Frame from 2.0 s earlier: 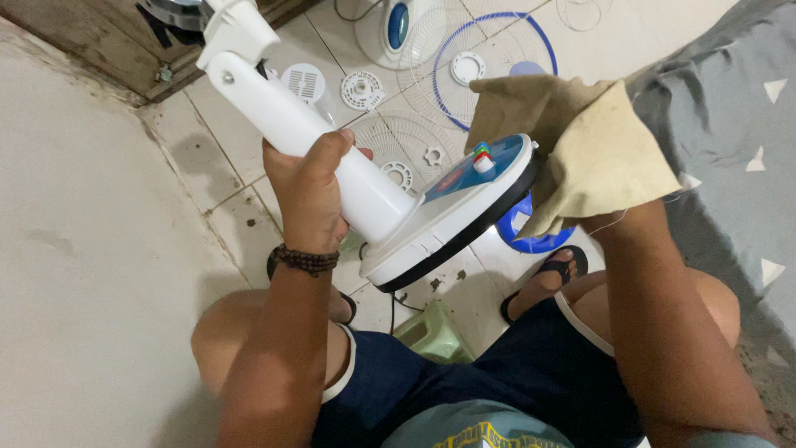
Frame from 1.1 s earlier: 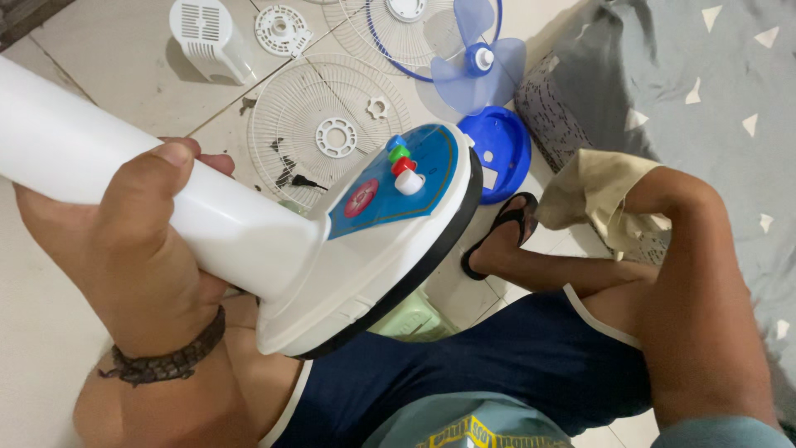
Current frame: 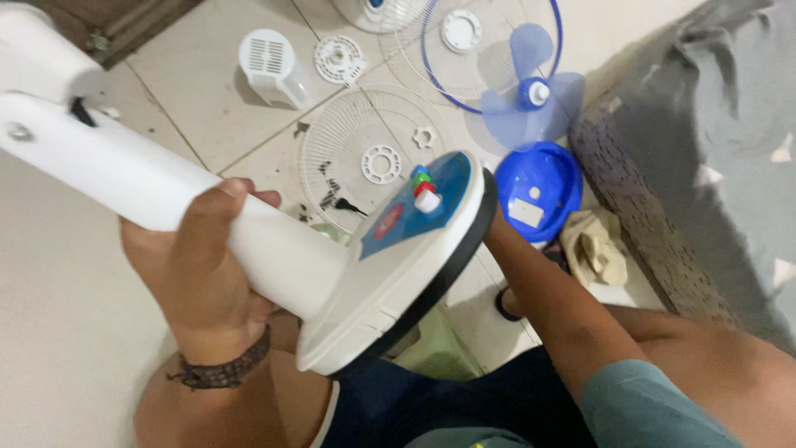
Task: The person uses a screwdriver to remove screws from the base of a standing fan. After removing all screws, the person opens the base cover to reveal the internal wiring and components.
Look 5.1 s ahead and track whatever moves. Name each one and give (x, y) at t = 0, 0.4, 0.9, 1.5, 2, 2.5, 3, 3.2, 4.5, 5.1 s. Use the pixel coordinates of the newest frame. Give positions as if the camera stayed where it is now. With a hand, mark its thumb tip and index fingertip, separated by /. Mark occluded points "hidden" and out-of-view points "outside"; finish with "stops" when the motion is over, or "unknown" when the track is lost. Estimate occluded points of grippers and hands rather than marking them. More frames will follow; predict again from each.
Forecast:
white fan body with black-bottomed base: (386, 271) (406, 253) (393, 243) (418, 214) (447, 260) (475, 287) (508, 341) (507, 321) (490, 343) (424, 282)
clear purple screwdriver: hidden hidden hidden (610, 145) (711, 166) (749, 210) (756, 270) (743, 244) (668, 191) (699, 234)
left hand: (225, 185)/(187, 157) (242, 167)/(212, 148) (210, 175)/(214, 162) (238, 157)/(245, 148) (344, 191)/(377, 175) (408, 220)/(430, 219) (470, 299)/(493, 288) (468, 300)/(486, 286) (461, 367)/(454, 238) (398, 325)/(386, 192)
right hand: (436, 210)/(436, 186) (420, 215)/(416, 196) (436, 201)/(431, 184) (629, 167)/(605, 152) (604, 269)/(611, 194) (576, 299)/(631, 230) (571, 341)/(639, 285) (567, 319)/(630, 265) (637, 209)/(604, 209) (742, 262)/(735, 249)

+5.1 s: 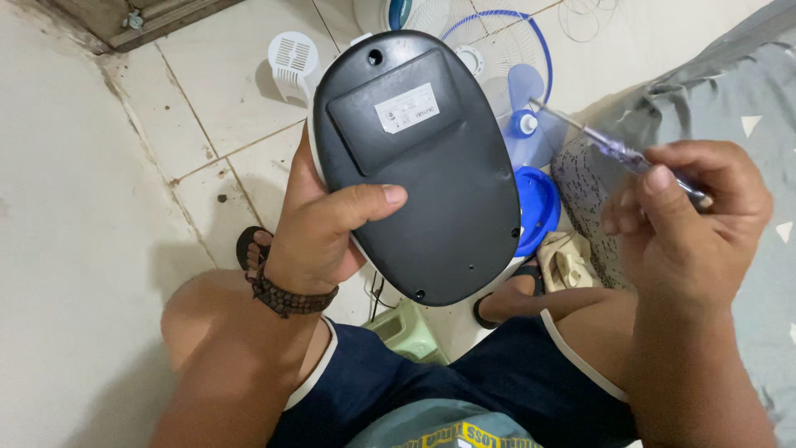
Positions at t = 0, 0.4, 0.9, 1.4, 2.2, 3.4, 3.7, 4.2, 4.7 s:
white fan body with black-bottomed base: (417, 168) (429, 168) (498, 197) (694, 281) (571, 393) (511, 174) (490, 153) (480, 162) (476, 159)
clear purple screwdriver: (624, 154) (525, 160) (584, 149) (677, 131) hidden (710, 92) (738, 174) (629, 274) (614, 253)
left hand: (394, 197)/(393, 93) (409, 190)/(405, 97) (492, 230)/(467, 124) (640, 405)/(663, 246) (557, 437)/(562, 305) (543, 256)/(567, 176) (505, 232)/(529, 167) (517, 223)/(549, 168) (517, 210)/(547, 164)
right hand: (653, 172)/(649, 165) (552, 158)/(504, 137) (543, 166)/(523, 119) (769, 319)/(716, 225) (646, 403)/(621, 309) (723, 103)/(698, 86) (757, 200)/(756, 188) (702, 306)/(680, 264) (659, 265)/(634, 235)

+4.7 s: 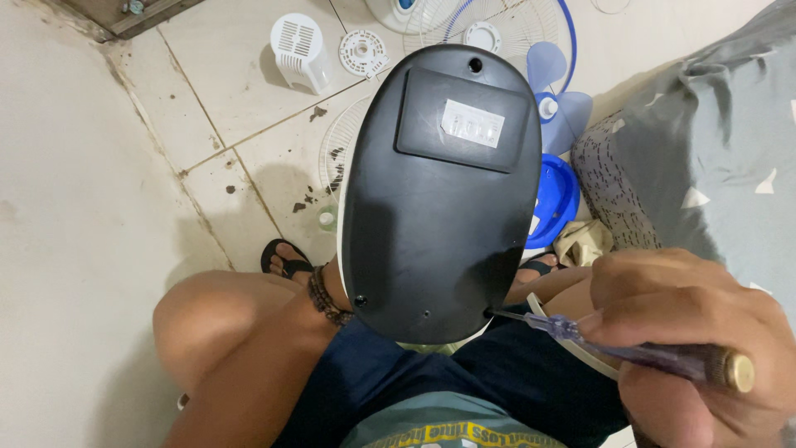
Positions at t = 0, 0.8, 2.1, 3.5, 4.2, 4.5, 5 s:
white fan body with black-bottomed base: (442, 194) (434, 198) hidden hidden hidden hidden (421, 204)
clear purple screwdriver: (585, 336) (557, 355) (540, 381) (550, 340) (541, 332) (534, 346) (566, 401)
left hand: (486, 257)/(524, 201) (417, 249)/(425, 211) unknown
right hand: (640, 356)/(607, 323) (551, 391)/(574, 341) (557, 419)/outside (567, 375)/(614, 408) (595, 400)/(583, 338) (544, 423)/(580, 370) outside/(623, 402)

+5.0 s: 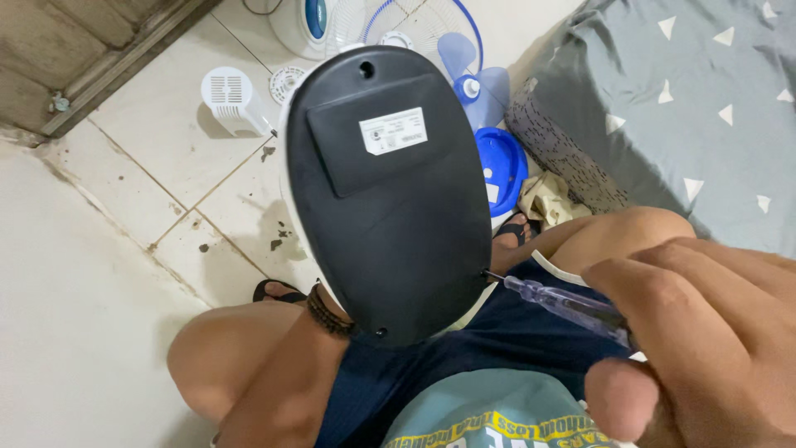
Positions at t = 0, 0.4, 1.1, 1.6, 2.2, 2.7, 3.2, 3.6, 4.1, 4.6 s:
white fan body with black-bottomed base: (388, 193) (379, 198) (375, 204) (382, 208) (393, 207) (445, 193) (457, 200) (454, 192) (454, 194) (480, 190)
clear purple screwdriver: (553, 300) (548, 308) (555, 320) (562, 322) (664, 328) (546, 356) (512, 363) (517, 335) (517, 306) (518, 307)
left hand: (399, 214)/(421, 178) (388, 210)/(417, 177) (394, 214)/(422, 183) (400, 215)/(429, 185) (415, 214)/(446, 185) (439, 248)/(440, 215) (452, 255)/(450, 232) (443, 249)/(440, 220) (439, 245)/(432, 219) (448, 232)/(452, 200)
right hand: (554, 350)/(597, 282) (561, 376)/(592, 317) (612, 410)/(583, 348) (639, 412)/(582, 361) (664, 428)/(644, 363) (616, 401)/(624, 351) (535, 397)/(551, 361) (559, 383)/(578, 326) (547, 309)/(567, 335) (529, 312)/(560, 345)

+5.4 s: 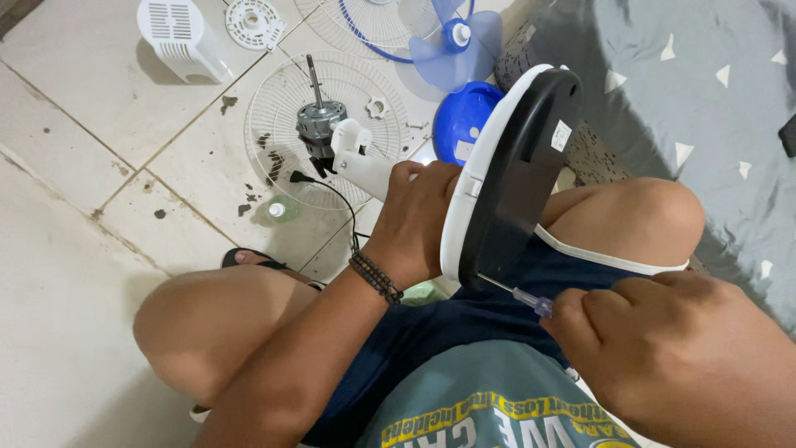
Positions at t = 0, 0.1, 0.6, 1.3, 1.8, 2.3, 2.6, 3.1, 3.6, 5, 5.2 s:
white fan body with black-bottomed base: (510, 177) (507, 176) (496, 174) (500, 171) (506, 174) (503, 171) (511, 180) (503, 185) (513, 193) (570, 204) (552, 211)
clear purple screwdriver: (536, 304) (530, 303) (535, 289) (519, 303) (525, 291) (549, 310) (567, 326) (535, 327) (534, 342) (589, 326) (589, 325)
left hand: (476, 221)/(479, 187) (478, 221)/(478, 193) (479, 246)/(475, 206) (482, 247)/(476, 218) (496, 253)/(481, 234) (495, 260)/(488, 226) (494, 269)/(491, 224) (489, 272)/(495, 215) (498, 286)/(503, 229) (529, 289)/(545, 189) (519, 297)/(531, 224)
right hand: (574, 339)/(597, 322) (587, 340)/(584, 309) (567, 320)/(611, 336) (607, 339)/(565, 293) (598, 336)/(550, 283) (542, 359)/(574, 288) (622, 360)/(589, 309) (557, 395)/(577, 332) outside/(577, 387) (600, 332)/(638, 316) (612, 333)/(647, 314)

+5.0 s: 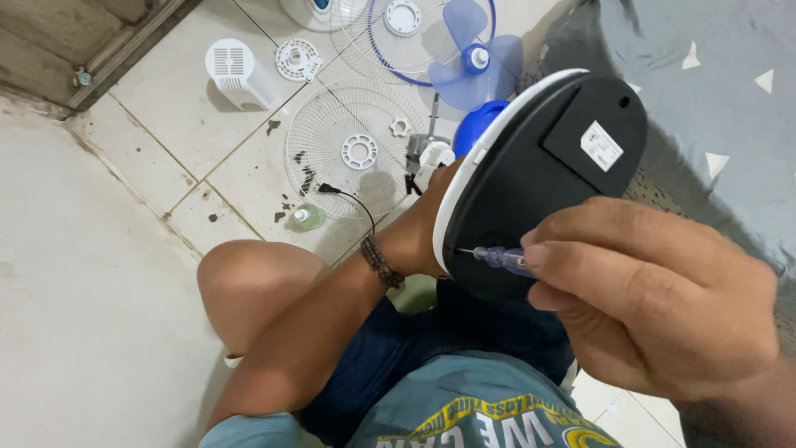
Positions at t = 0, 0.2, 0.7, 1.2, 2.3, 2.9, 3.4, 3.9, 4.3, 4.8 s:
white fan body with black-bottomed base: (541, 184) (532, 196) (540, 195) (544, 235) (565, 216) (562, 206) (571, 212) (572, 213) (574, 206) (576, 205)
clear purple screwdriver: (504, 258) (511, 263) (523, 268) (557, 268) (630, 213) (614, 214) (613, 228) (596, 227) (581, 223) (583, 220)
left hand: (507, 267)/(517, 171) (501, 277)/(515, 209) (529, 267)/(542, 184) (479, 249)/(495, 213) (481, 191)/(489, 173) (526, 244)/(497, 167) (536, 251)/(510, 175) (532, 251)/(514, 170) (535, 249)/(518, 168) (535, 251)/(522, 167)
right hand: (521, 269)/(535, 241) (539, 275)/(550, 244) (550, 307)/(569, 289) (583, 294)/(611, 300) (712, 201)/(708, 184) (685, 215)/(702, 196) (674, 248)/(721, 249) (655, 264)/(666, 228) (611, 256)/(662, 250) (603, 252)/(659, 241)

